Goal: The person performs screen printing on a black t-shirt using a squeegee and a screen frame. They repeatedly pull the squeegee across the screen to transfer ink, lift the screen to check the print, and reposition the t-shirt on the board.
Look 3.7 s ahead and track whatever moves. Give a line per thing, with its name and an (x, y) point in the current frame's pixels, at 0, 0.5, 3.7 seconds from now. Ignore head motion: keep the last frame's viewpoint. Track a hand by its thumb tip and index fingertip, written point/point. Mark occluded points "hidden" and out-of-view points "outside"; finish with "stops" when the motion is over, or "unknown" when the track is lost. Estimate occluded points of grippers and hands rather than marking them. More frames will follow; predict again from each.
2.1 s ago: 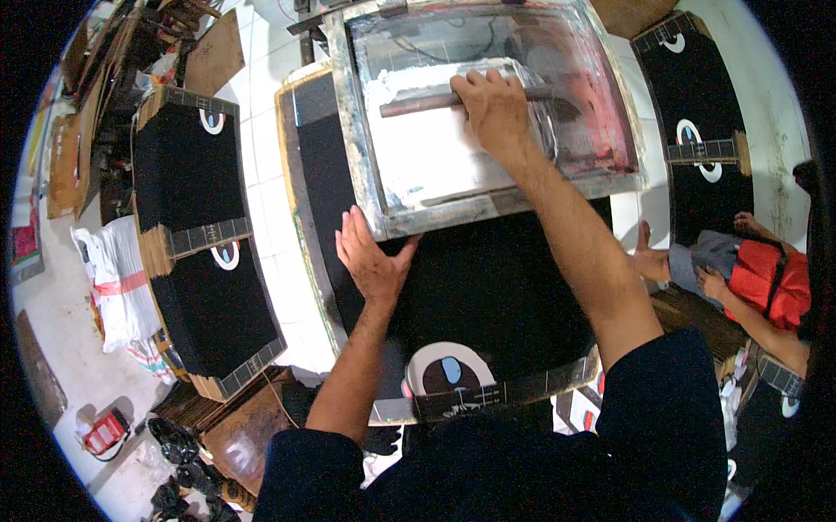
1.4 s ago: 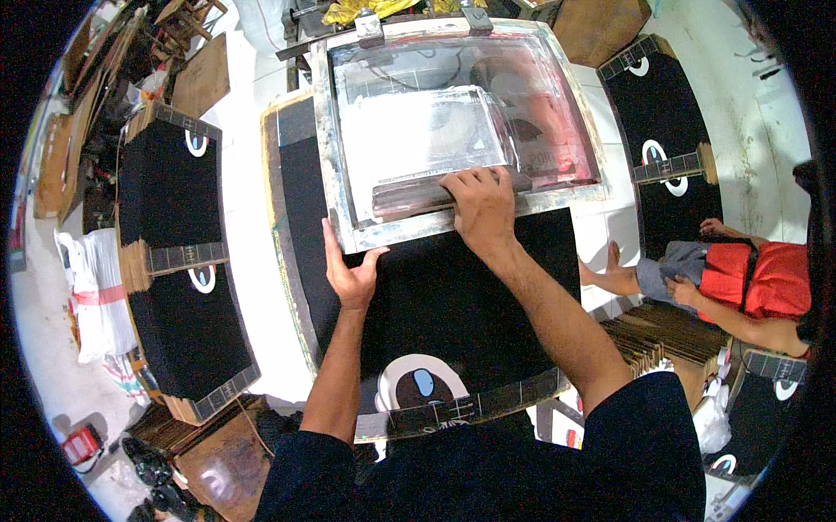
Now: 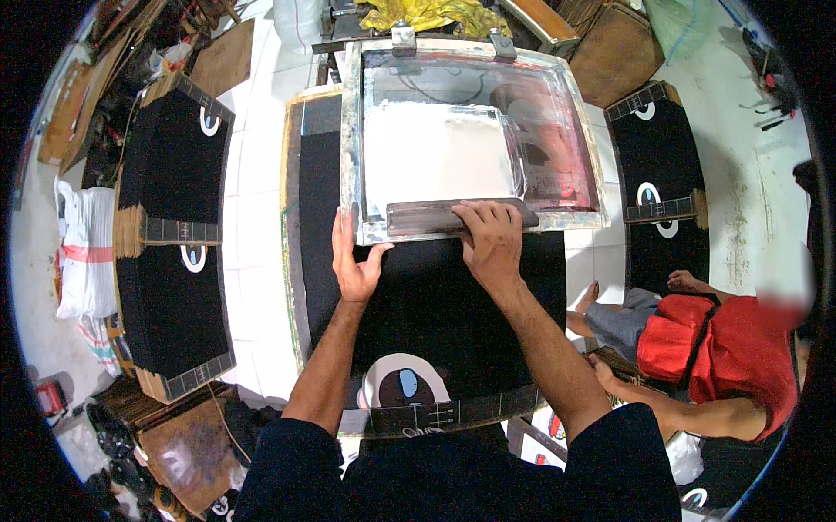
squeegee: (461, 215) outside hidden
hinged screen printing frame: (468, 137) (506, 26) hidden
left hand: (388, 241)/(344, 210) (285, 186)/(243, 160) (291, 370)/(302, 389)
right hand: (462, 230)/(460, 208) outside unknown

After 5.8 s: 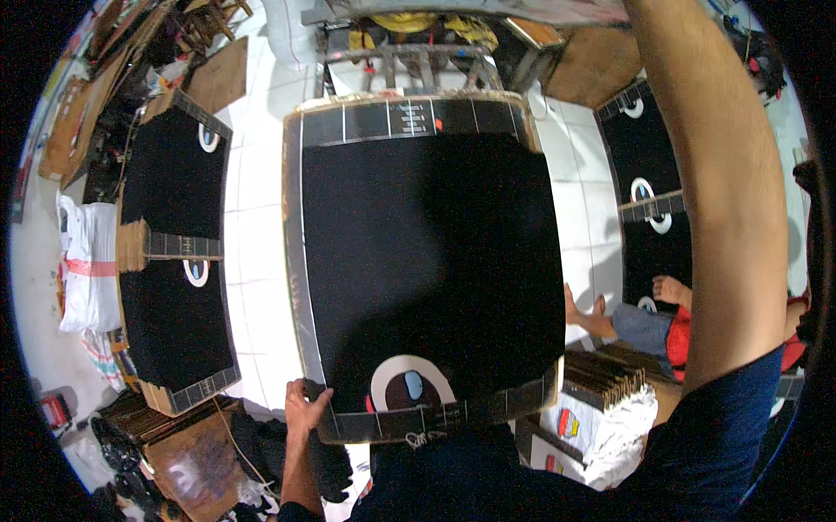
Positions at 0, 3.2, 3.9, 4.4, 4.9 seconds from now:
squeegee: hidden hidden (449, 192) (424, 123) (440, 196)
hinged screen printing frame: (470, 10) hidden (457, 142) (454, 147) (459, 152)
left hand: (331, 393)/(306, 384) (535, 293)/(538, 261) (389, 253)/(336, 227) (393, 262)/(343, 227) (387, 256)/(339, 224)
right hand: outside outside (438, 202)/(448, 186) (417, 126)/(417, 113) (441, 194)/(436, 187)

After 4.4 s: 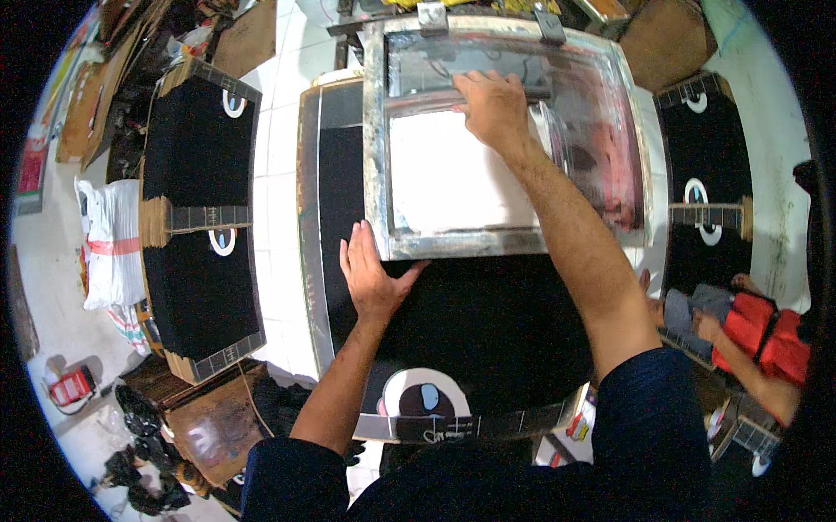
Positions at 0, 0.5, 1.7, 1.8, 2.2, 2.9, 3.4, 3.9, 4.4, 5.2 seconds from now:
squeegee: (468, 99) (482, 191) (498, 157) (493, 110) (501, 198) (493, 209) (487, 208) (485, 239) (493, 242) (491, 233)
right hand: (458, 106)/(459, 89) (482, 195)/(477, 187) (499, 163)/(494, 147) (494, 126)/(487, 104) (500, 207)/(496, 181) (499, 216)/(492, 196) (504, 216)/(494, 199) (500, 233)/(501, 215) (509, 177)/(533, 130) (498, 250)/(496, 210)

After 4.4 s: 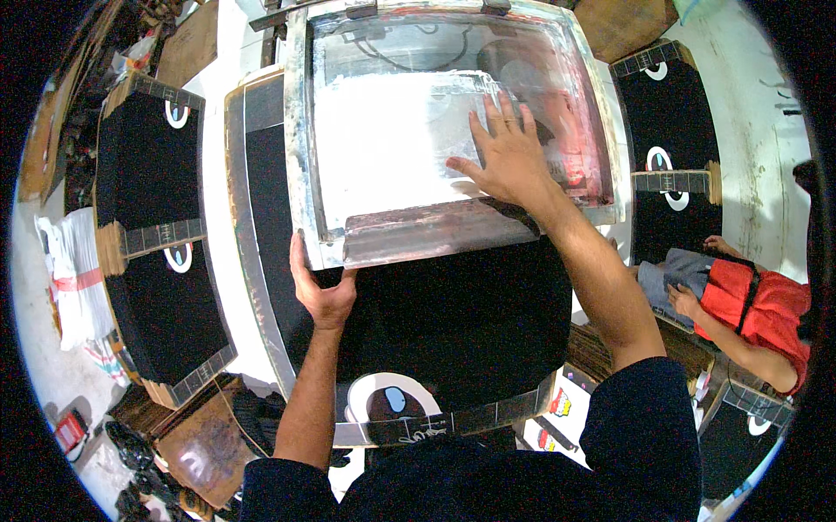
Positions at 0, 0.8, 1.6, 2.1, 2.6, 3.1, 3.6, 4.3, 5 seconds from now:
squeegee: (441, 231) (438, 222) (407, 57) (447, 215) outside hidden hidden hidden hidden
hinged screen printing frame: (451, 124) (442, 114) (432, 116) (436, 114) (458, 11) outside outside outside outside
board with black t-shirt: hidden hidden hidden hidden hidden hidden (322, 298) (205, 424) (326, 262)
left hand: (352, 255)/(296, 234) (361, 256)/(301, 232) (366, 257)/(300, 233) (364, 251)/(300, 229) (246, 181)/(158, 143) (336, 387)/(341, 383) (329, 403)/(327, 398) (248, 445)/(234, 445) (265, 400)/(275, 404)
right hand: (452, 159)/(476, 106) (444, 243)/(436, 199) (417, 76)/(418, 41) (455, 240)/(443, 216) outside unknown

